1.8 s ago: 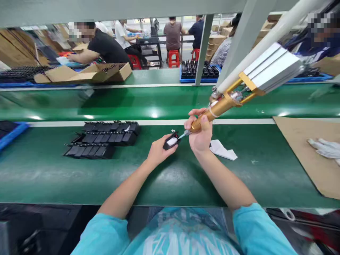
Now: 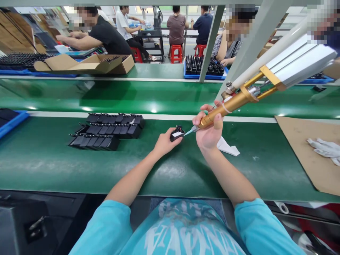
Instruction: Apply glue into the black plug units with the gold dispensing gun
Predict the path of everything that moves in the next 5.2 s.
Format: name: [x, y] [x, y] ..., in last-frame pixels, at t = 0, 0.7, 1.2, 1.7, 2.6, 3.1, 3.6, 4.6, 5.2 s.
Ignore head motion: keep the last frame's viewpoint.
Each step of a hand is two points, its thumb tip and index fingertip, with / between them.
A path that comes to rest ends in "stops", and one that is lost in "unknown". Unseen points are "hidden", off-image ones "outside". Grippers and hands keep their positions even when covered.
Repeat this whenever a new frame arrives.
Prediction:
gold glue dispensing gun: [245, 95] [273, 99] [274, 87] stops
black tweezers: hidden [210, 140] [207, 142] [224, 131] [204, 141] [205, 141] [207, 140] [207, 140] [200, 151]
black plug unit: [177, 134] [184, 140] [184, 140] [185, 141] [188, 144] [188, 144] [188, 143] [179, 141] [179, 140]
left hand: [181, 139]/[178, 130] [187, 147]/[188, 136] [187, 147]/[187, 136] [188, 147]/[188, 136] [192, 152]/[191, 139] [191, 152]/[191, 139] [191, 152]/[192, 139] [181, 147]/[182, 138] [179, 143]/[183, 137]
right hand: [219, 113]/[213, 102] [232, 126]/[255, 114] [211, 141]/[204, 140] [219, 133]/[219, 128] [201, 144]/[200, 141] [202, 144]/[202, 140] [203, 144]/[202, 140] [206, 138]/[205, 125] [233, 126]/[234, 119]

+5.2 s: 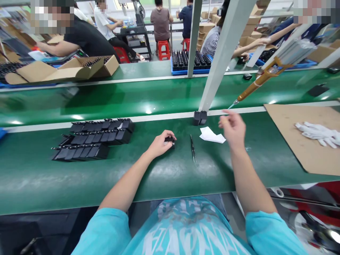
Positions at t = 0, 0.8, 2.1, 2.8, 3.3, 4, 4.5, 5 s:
gold glue dispensing gun: [262, 79] [260, 80] [228, 86] [230, 89] [237, 87] [235, 89] stops
black plug unit: [169, 140] [170, 142] [159, 142] [117, 146] [111, 150] stops
black plug unit: [197, 118] [197, 118] [197, 118] [197, 118] [197, 118] [177, 131] [176, 135] [173, 136]
left hand: [171, 143]/[174, 136] [174, 144]/[176, 141] [155, 131]/[164, 119] [124, 145]/[118, 136] [141, 135]/[135, 125] [175, 134]/[175, 125] [175, 133]/[178, 129] [170, 135]/[173, 131]
right hand: [222, 120]/[223, 113] [236, 95]/[244, 84] [207, 99]/[209, 96] [206, 99]/[209, 97] [214, 95]/[217, 96] [210, 96]/[211, 97] stops

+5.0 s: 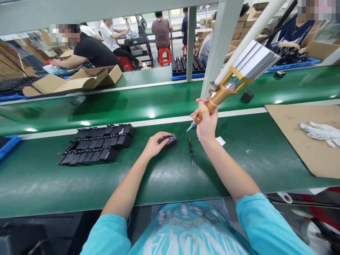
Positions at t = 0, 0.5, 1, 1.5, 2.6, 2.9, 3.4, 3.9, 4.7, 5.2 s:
gold glue dispensing gun: [223, 93] [223, 94] [222, 94] [222, 94] [217, 96] [217, 95] [214, 99] [215, 98] [217, 95] [217, 95]
black plug unit: [169, 140] [170, 140] [170, 144] [173, 144] [170, 140] [171, 140] [176, 144] [174, 142] [170, 139] [170, 141]
left hand: [168, 139]/[171, 135] [171, 143]/[174, 136] [175, 148]/[177, 138] [170, 139]/[173, 136] [174, 144]/[172, 135] [175, 144]/[172, 135] [181, 148]/[177, 137] [178, 146]/[175, 137] [173, 140]/[176, 134] [174, 141]/[176, 136]
right hand: [201, 102]/[204, 102] [200, 102]/[205, 102] [199, 103]/[204, 103] [198, 104]/[205, 102] [200, 110]/[194, 107] [201, 111]/[194, 104] [197, 116]/[189, 112] [199, 115]/[191, 108] [209, 109]/[201, 102] [209, 108]/[202, 105]

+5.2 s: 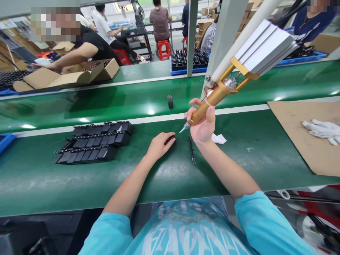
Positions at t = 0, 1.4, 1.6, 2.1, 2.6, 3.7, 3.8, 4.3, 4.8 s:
black plug unit: [170, 140] [159, 140] [157, 140] [119, 150] [117, 153] stops
black plug unit: [170, 102] [170, 102] [170, 102] [170, 102] [170, 102] [168, 143] [168, 144] [172, 149] [171, 149]
left hand: [174, 140]/[176, 134] [154, 132]/[161, 128] [151, 134]/[158, 128] [124, 149]/[121, 144] [124, 117]/[114, 108] [171, 142]/[170, 135] [170, 140]/[173, 137] [175, 146]/[176, 140] [176, 153]/[176, 141]
right hand: [212, 106]/[204, 102] [209, 105]/[206, 95] [208, 104]/[204, 97] [208, 105]/[205, 97] [208, 105]/[205, 97] [203, 107]/[202, 100] [202, 106]/[203, 100] [202, 106]/[203, 96] [203, 105]/[203, 93]

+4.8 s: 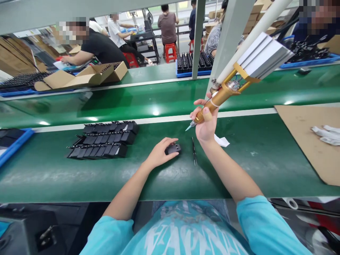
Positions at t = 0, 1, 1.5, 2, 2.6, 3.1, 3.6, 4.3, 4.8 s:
gold glue dispensing gun: [225, 92] hidden hidden hidden [220, 99] [220, 99] [220, 101] [221, 102] [218, 102]
black plug unit: [173, 149] [163, 159] [165, 161] [164, 149] [165, 143] [165, 144] [173, 145] [172, 145] [165, 147]
left hand: [178, 153]/[178, 142] [179, 155]/[180, 140] [180, 159]/[182, 142] [179, 151]/[175, 139] [173, 146]/[169, 137] [173, 146]/[170, 137] [178, 150]/[177, 139] [180, 150]/[176, 139] [174, 151]/[174, 141]

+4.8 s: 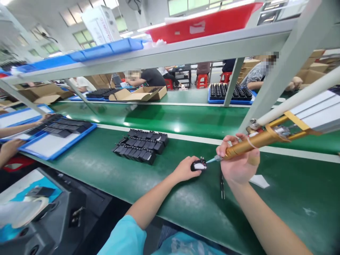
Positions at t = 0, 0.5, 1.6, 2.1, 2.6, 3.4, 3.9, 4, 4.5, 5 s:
gold glue dispensing gun: [268, 136] [269, 136] [269, 135] [249, 146] [257, 141] [271, 132] [271, 130] [272, 130] [269, 131] [269, 132]
black plug unit: [199, 166] [200, 163] [198, 170] [191, 160] [184, 150] [172, 150] [172, 155] [172, 156] [170, 159] [186, 146]
left hand: [201, 173]/[201, 162] [206, 165]/[207, 159] [205, 170]/[208, 169] [208, 176]/[209, 167] [181, 144]/[184, 140] [169, 143]/[176, 133] [167, 150]/[174, 135] [167, 152]/[174, 136] [164, 157]/[171, 138] [191, 150]/[191, 138]
right hand: [258, 149]/[238, 136] [255, 147]/[238, 136] [250, 146]/[239, 136] [251, 145]/[240, 137] unknown

